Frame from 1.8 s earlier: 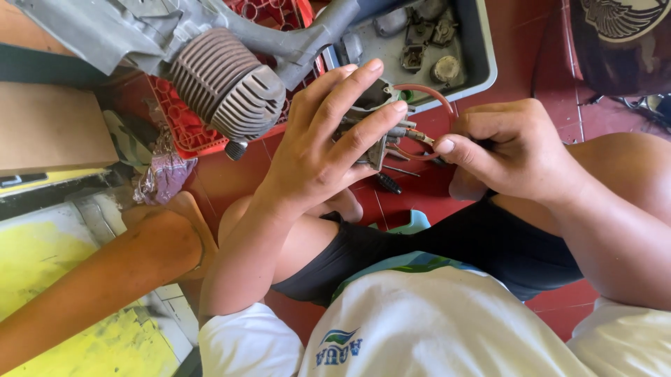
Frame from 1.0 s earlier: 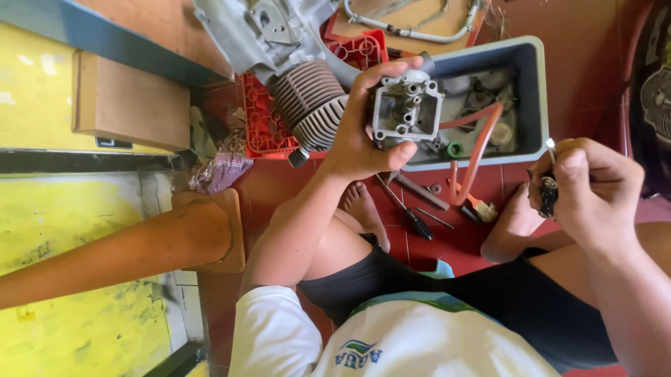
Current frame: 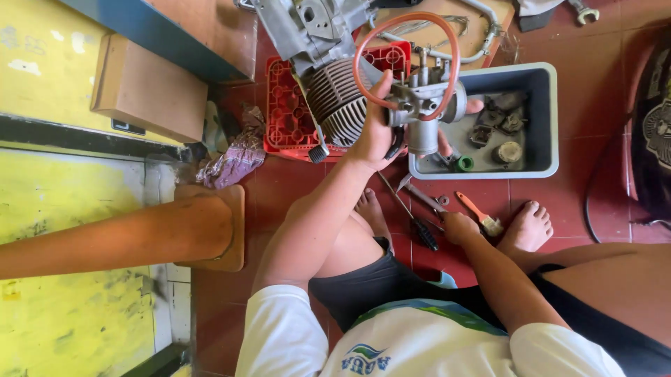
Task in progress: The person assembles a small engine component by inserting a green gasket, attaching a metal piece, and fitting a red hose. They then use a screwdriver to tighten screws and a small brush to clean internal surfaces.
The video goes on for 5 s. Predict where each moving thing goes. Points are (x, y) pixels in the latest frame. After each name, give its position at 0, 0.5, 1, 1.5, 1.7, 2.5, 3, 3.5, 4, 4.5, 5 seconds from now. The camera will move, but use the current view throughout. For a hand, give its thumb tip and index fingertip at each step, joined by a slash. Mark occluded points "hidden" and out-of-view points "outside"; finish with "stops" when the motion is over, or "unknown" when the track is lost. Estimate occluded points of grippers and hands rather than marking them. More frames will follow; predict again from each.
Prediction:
grey metal carburetor body: (425, 105) (430, 89) (463, 92) (376, 70) (428, 94) (460, 114) (457, 118) (452, 114) (456, 107) (448, 105) (447, 110)
red rubber hose: (407, 65) (459, 44) (560, 75) (657, 61) (632, 65) (508, 154) (463, 185) (450, 196) (442, 191) stops
folding screwdriver multi-tool: (446, 220) (459, 227) (459, 227) (459, 227) (459, 227) (459, 227) (459, 227) (459, 227) (451, 223) (453, 227) (459, 222)
left hand: (387, 76)/(451, 107) (414, 63)/(427, 66) (471, 109)/(456, 79) (331, 50)/(394, 41) (382, 59)/(455, 80) (426, 85)/(459, 86) (443, 140)/(480, 82) (469, 153)/(461, 85) (478, 130)/(460, 70) (469, 134)/(438, 70) (469, 129)/(429, 70)
right hand: (450, 225)/(442, 218) (491, 97)/(505, 76) (474, 128)/(490, 128) (580, 97)/(576, 101) (550, 109)/(553, 100) (478, 139)/(495, 81) (457, 159)/(467, 154) (464, 197)/(470, 183) (442, 249)/(458, 240) (449, 251)/(453, 240) (446, 229)/(462, 217)

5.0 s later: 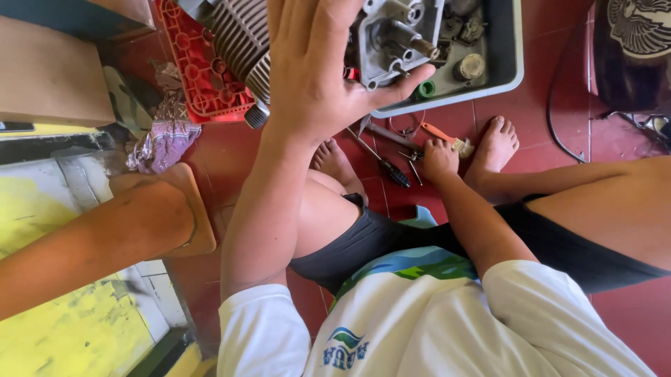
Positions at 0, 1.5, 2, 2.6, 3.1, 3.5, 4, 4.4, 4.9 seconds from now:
grey metal carburetor body: (398, 40) (379, 15) outside (396, 31) (402, 43) (399, 48) (398, 41) (409, 42) (407, 50)
left hand: (430, 61)/outside (392, 67)/outside (408, 44)/outside (414, 82)/outside (419, 95)/outside (423, 98)/(415, 0) (410, 89)/outside (420, 90)/outside (419, 97)/(422, 3)
right hand: (415, 163)/(429, 146) (474, 44)/(465, 67) (479, 30)/(473, 53) (476, 51)/(471, 75) (475, 61)/(484, 84) (471, 62)/(473, 82) (469, 71)/(472, 84) stops

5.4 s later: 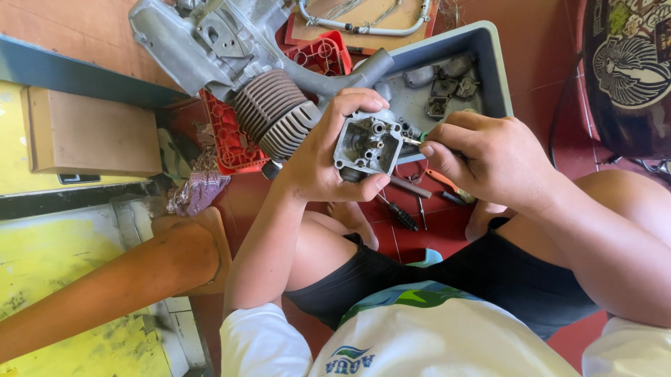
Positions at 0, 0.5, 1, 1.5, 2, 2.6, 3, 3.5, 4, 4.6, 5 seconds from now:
grey metal carburetor body: (369, 143) (365, 151) (364, 140) (344, 112) (359, 119) (357, 116) (358, 119) (363, 118) (360, 113) (364, 110) (370, 114)
folding screwdriver multi-tool: (446, 151) (441, 151) (451, 130) (453, 121) (439, 141) (431, 137) (434, 139) (443, 132) (432, 121) (439, 119) (440, 125)
left hand: (384, 179)/(378, 112) (382, 187)/(373, 119) (383, 173)/(367, 108) (325, 107)/(356, 82) (337, 93)/(372, 91) (345, 92)/(359, 74) (358, 110)/(366, 100) (375, 129)/(370, 99) (364, 107)/(361, 94) (381, 129)/(368, 86) (376, 113)/(377, 95)
right hand: (430, 148)/(437, 152) (425, 151)/(430, 147) (418, 132)/(440, 137) (430, 116)/(427, 129) (408, 150)/(419, 144) (403, 141)/(418, 141) (408, 141)/(416, 135) (415, 139)/(428, 132) (412, 117)/(420, 108) (419, 124)/(420, 105) (436, 129)/(428, 109)

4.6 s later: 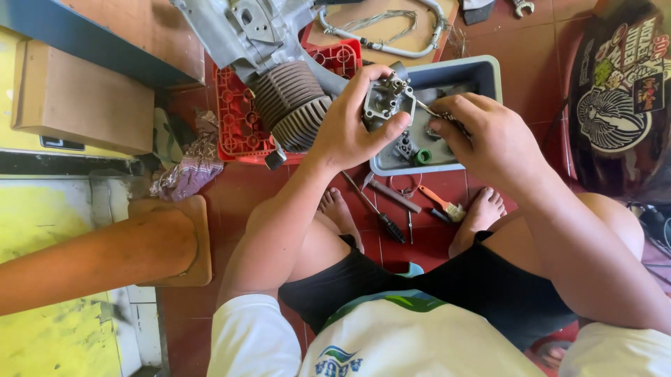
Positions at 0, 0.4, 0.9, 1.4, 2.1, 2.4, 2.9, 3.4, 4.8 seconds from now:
grey metal carburetor body: (389, 101) (391, 107) (395, 113) (396, 110) (386, 91) (390, 93) (392, 103) (395, 102) (402, 100)
folding screwdriver multi-tool: (452, 123) (450, 131) (445, 141) (454, 135) (450, 144) (456, 148) (459, 144) (461, 142) (482, 137)
left hand: (405, 119)/(394, 81) (400, 104)/(397, 93) (409, 130)/(401, 96) (403, 122)/(404, 90) (374, 71)/(396, 69) (377, 96)/(398, 70) (392, 112)/(402, 73) (396, 116)/(406, 73) (400, 112)/(409, 80)
right hand: (433, 124)/(436, 108) (446, 134)/(441, 113) (434, 162)/(433, 109) (438, 135)/(448, 120) (429, 160)/(431, 114) (440, 147)/(419, 146) (446, 144)/(428, 133) (450, 139)/(428, 131) (470, 138)/(454, 137)

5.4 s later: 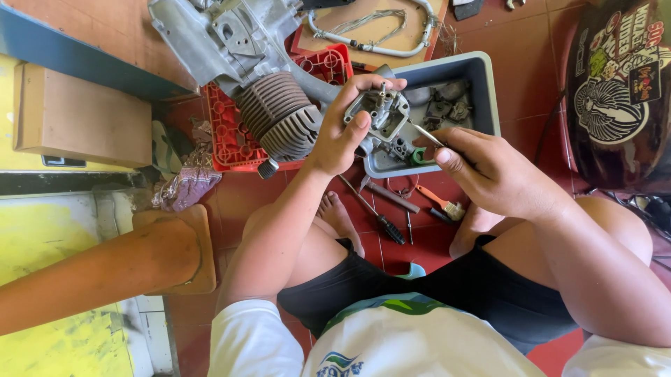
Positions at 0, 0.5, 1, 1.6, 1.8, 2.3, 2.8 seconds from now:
grey metal carburetor body: (379, 115) (378, 125) (380, 117) (359, 112) (359, 116) (382, 116) (382, 127)
folding screwdriver multi-tool: (456, 154) (455, 156) (446, 135) (441, 171) (441, 157) (448, 152) (447, 155)
left hand: (366, 116)/(387, 87) (376, 150)/(386, 100) (380, 119)/(388, 96) (329, 91)/(366, 82) (330, 101)/(372, 90) (362, 110)/(392, 92) (387, 144)/(394, 102)
right hand: (438, 154)/(422, 150) (435, 160)/(425, 153) (430, 141)/(439, 108) (432, 141)/(430, 145) (425, 149)/(435, 152) (429, 153)/(440, 139) (429, 156)/(443, 143)

